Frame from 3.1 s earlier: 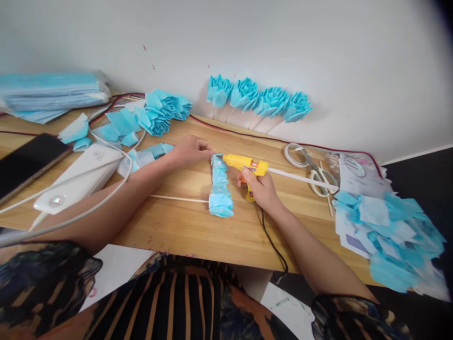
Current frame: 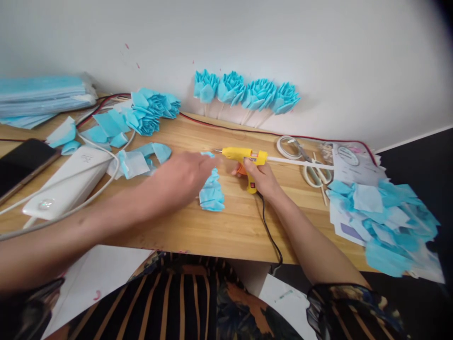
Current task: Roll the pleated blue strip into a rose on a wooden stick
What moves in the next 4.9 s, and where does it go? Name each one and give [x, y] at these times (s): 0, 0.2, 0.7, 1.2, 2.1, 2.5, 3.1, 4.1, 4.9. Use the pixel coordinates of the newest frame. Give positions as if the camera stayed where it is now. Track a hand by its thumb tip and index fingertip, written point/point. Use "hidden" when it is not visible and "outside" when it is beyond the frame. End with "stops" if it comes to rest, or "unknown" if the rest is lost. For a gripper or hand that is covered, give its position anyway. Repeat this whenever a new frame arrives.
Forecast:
yellow hot glue gun: [248, 159] [247, 158] [252, 154] [300, 172] [286, 175] [296, 182] stops
blue pleated rose strip on a wooden stick: [212, 190] [212, 190] [212, 190] [211, 186] [211, 186] [211, 185] [213, 187] [216, 168] [233, 153]
left hand: [204, 172]/[217, 170] [176, 222]/[215, 208] [155, 208]/[161, 200] [155, 206]/[162, 199] [156, 202]/[162, 194] [155, 200]/[159, 195] [154, 200]/[159, 197] [160, 178]/[161, 182] [179, 155]/[180, 157]
right hand: [242, 159]/[234, 172] [242, 158]/[234, 173] [251, 147]/[239, 165] [289, 184]/[289, 183] [286, 187]/[272, 170] [234, 156]/[225, 154] [218, 156]/[215, 158] [225, 133]/[231, 136] [249, 125]/[251, 129]

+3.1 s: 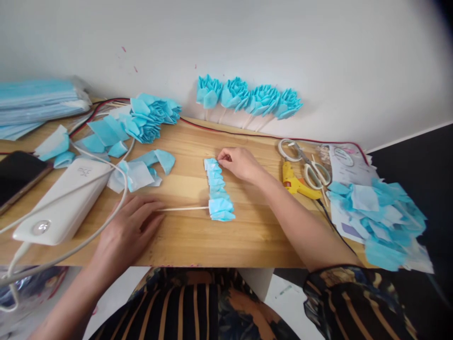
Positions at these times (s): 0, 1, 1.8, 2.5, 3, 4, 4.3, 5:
blue pleated rose strip on a wooden stick: [219, 195] [223, 175] [238, 159] [236, 158] stops
left hand: [161, 212]/[164, 208] [166, 189]/[166, 192] [184, 163]/[183, 164] [182, 158]/[181, 164] [180, 159]/[178, 165] stops
right hand: [221, 162]/[218, 164] [233, 141]/[238, 143] [257, 132]/[257, 135] [260, 125]/[257, 129] [258, 129]/[254, 132] [256, 130]/[251, 134] stops

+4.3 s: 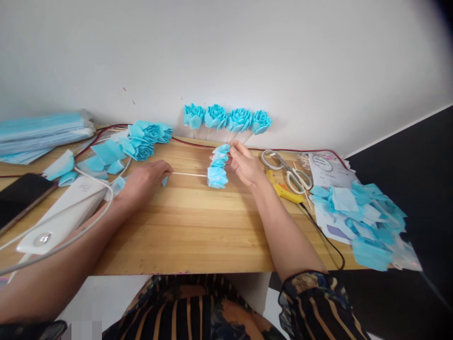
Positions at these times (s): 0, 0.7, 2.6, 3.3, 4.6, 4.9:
right hand: [230, 147]/[230, 149] [229, 147]/[228, 149] [223, 149]/[224, 152] [220, 151]/[221, 154] [217, 154]/[219, 157] [216, 155]/[218, 159]

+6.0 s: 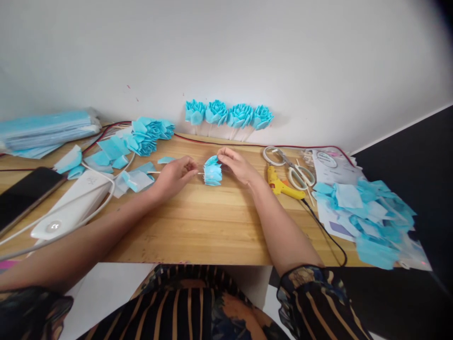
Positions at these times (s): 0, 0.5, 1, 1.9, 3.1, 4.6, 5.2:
left hand: [196, 171]/[195, 170] [193, 171]/[202, 172] [194, 170]/[201, 170] [195, 169]/[206, 168] stops
right hand: [215, 157]/[218, 158] [217, 156]/[213, 155] [217, 157]/[213, 160] [215, 160]/[215, 164] [215, 162]/[214, 166] [217, 151]/[214, 167] [214, 152]/[216, 170]

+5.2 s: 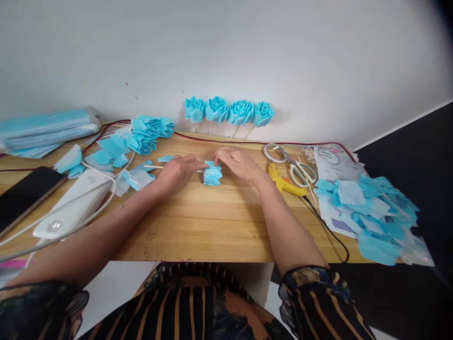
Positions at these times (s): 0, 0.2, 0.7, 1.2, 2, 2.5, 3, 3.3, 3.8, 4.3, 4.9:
blue pleated rose strip on a wooden stick: [212, 174] [212, 174] [212, 174] [212, 174] [193, 128] [200, 122] [207, 135] [208, 141] [198, 167] [188, 154] [192, 157]
left hand: [197, 167]/[208, 168] [197, 167]/[208, 168] [196, 167]/[208, 168] [198, 168]/[206, 169] [184, 144]/[179, 142] [196, 143]/[187, 140] [195, 160]/[190, 163] [195, 160]/[192, 169] unknown
right hand: [215, 150]/[216, 168] [218, 149]/[218, 167] [219, 150]/[215, 165] [219, 152]/[216, 169] [211, 152]/[204, 148] [185, 174]/[189, 181] [201, 161]/[199, 163] [204, 160]/[202, 163] [199, 165]/[196, 166] [203, 178]/[221, 113] [168, 187]/[212, 105]

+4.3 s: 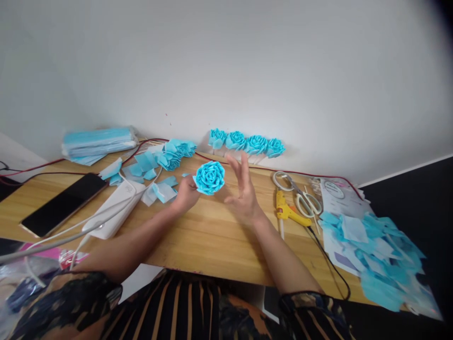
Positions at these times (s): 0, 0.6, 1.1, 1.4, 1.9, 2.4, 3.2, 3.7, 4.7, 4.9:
blue pleated rose strip on a wooden stick: [210, 178] [216, 183] [215, 182] [212, 169] [215, 167] [222, 173] [228, 164] [231, 170] stops
left hand: [215, 187]/[207, 187] [220, 195]/[205, 192] [217, 190]/[208, 192] [216, 182]/[209, 187] [214, 180]/[210, 187] [218, 184]/[216, 188] stops
right hand: [225, 204]/[243, 152] [195, 207]/[238, 148] [197, 192]/[236, 145] [208, 197]/[249, 138] [222, 196]/[249, 133] [214, 195]/[238, 137] [239, 188]/[255, 129] [228, 193]/[247, 133] [232, 198]/[250, 128] [225, 202]/[247, 130]

